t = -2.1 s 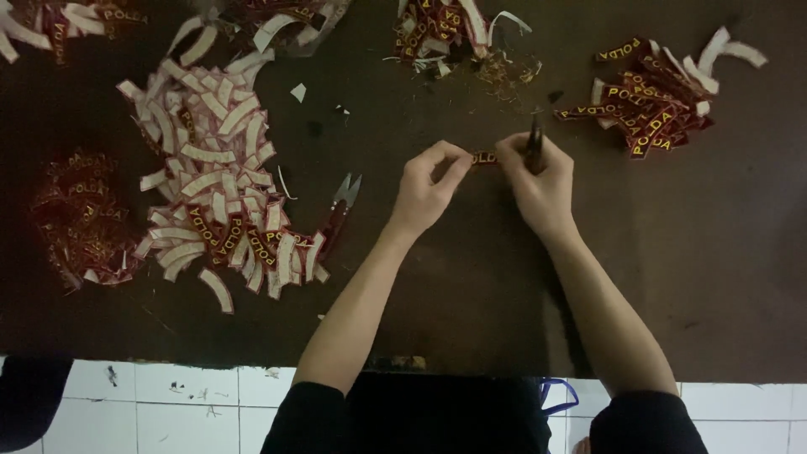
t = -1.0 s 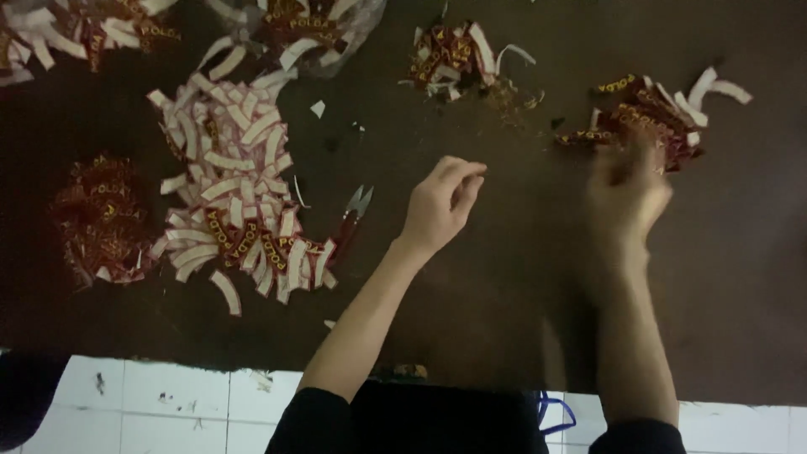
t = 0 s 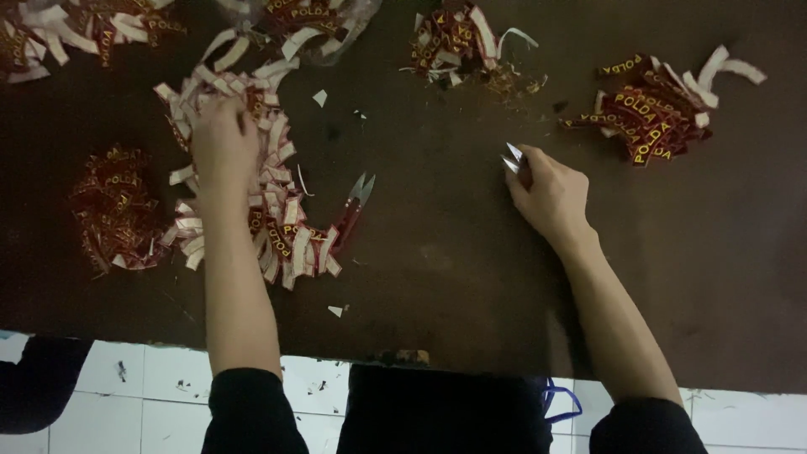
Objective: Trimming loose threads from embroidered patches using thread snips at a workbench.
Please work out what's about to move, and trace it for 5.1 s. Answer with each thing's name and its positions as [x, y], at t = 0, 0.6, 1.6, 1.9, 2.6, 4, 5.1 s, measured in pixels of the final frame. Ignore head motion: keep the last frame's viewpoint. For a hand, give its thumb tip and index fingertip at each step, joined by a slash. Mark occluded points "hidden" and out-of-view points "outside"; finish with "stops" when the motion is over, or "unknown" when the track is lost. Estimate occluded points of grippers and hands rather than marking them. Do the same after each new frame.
thread snips with dark handles: [518, 165] [511, 162] [492, 171] [492, 169] [486, 174] [495, 169] [490, 168]
maroon POLDA patch: hidden [420, 143] [480, 144] stops
left hand: [248, 117]/[243, 118] [437, 148]/[431, 151] [454, 147]/[469, 149] [462, 150]/[469, 161] stops
right hand: [509, 174]/[518, 150] [485, 166]/[482, 153] [477, 176]/[496, 157] [480, 176]/[499, 165] [476, 180]/[490, 166] [481, 179]/[499, 168] [480, 178]/[497, 171]

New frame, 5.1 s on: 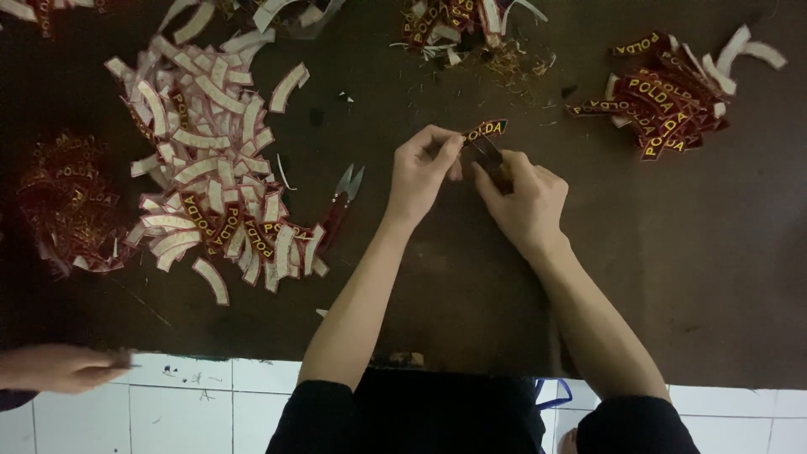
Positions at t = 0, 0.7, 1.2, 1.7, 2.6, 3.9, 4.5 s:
left hand: [461, 137]/[466, 148] [462, 139]/[471, 148] [463, 142]/[471, 134] [465, 148]/[475, 134] [463, 149]/[473, 145] stops

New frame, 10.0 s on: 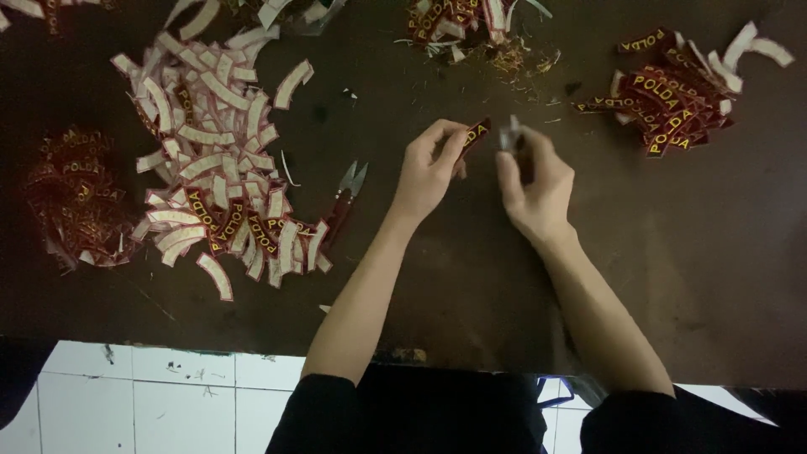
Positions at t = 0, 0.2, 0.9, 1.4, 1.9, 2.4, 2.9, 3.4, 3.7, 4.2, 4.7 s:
thread snips with dark handles: [513, 141] [529, 154] [513, 152] [508, 152] [508, 149] [559, 137] [534, 144] [501, 155] [495, 158] [537, 144] [479, 113]
maroon POLDA patch: [470, 139] [473, 141] [471, 143] [469, 145] [468, 147] [472, 146] [485, 162] [474, 151] [478, 153] [484, 196] [391, 145]
left hand: [462, 133]/[475, 138] [467, 137]/[479, 140] [472, 139]/[480, 135] [468, 140]/[478, 138] [469, 139]/[478, 141] [473, 139]/[477, 144] [482, 144]/[486, 124] [467, 140]/[475, 140] [472, 142]/[479, 141] [496, 181]/[497, 187] [378, 132]/[392, 133]
right hand: [505, 152]/[513, 132] [501, 151]/[515, 133] [501, 155]/[518, 144] [491, 156]/[505, 152] [496, 154]/[508, 150] [542, 123]/[529, 164] [510, 142]/[507, 150] [492, 157]/[493, 163] [485, 160]/[486, 175] [520, 143]/[499, 148] [449, 111]/[421, 117]

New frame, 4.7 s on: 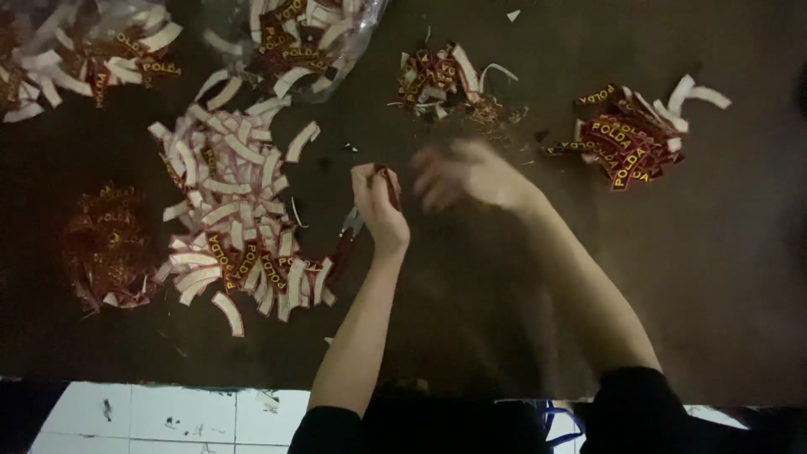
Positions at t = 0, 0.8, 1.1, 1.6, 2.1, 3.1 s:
thread snips with dark handles: [464, 158] [506, 178] [513, 176] [515, 186] [487, 189] [495, 175]
maroon POLDA patch: [390, 187] [454, 181] [473, 177] [468, 171] [475, 172] [461, 166]
left hand: [378, 176]/[391, 177] [465, 184]/[462, 182] [463, 179]/[465, 176] [449, 171]/[462, 171] [468, 184]/[475, 173] [444, 169]/[452, 184]
right hand: [438, 157]/[415, 163] [480, 175]/[479, 176] [488, 171]/[483, 176] [491, 176]/[503, 170] [477, 184]/[483, 179] [482, 179]/[492, 173]

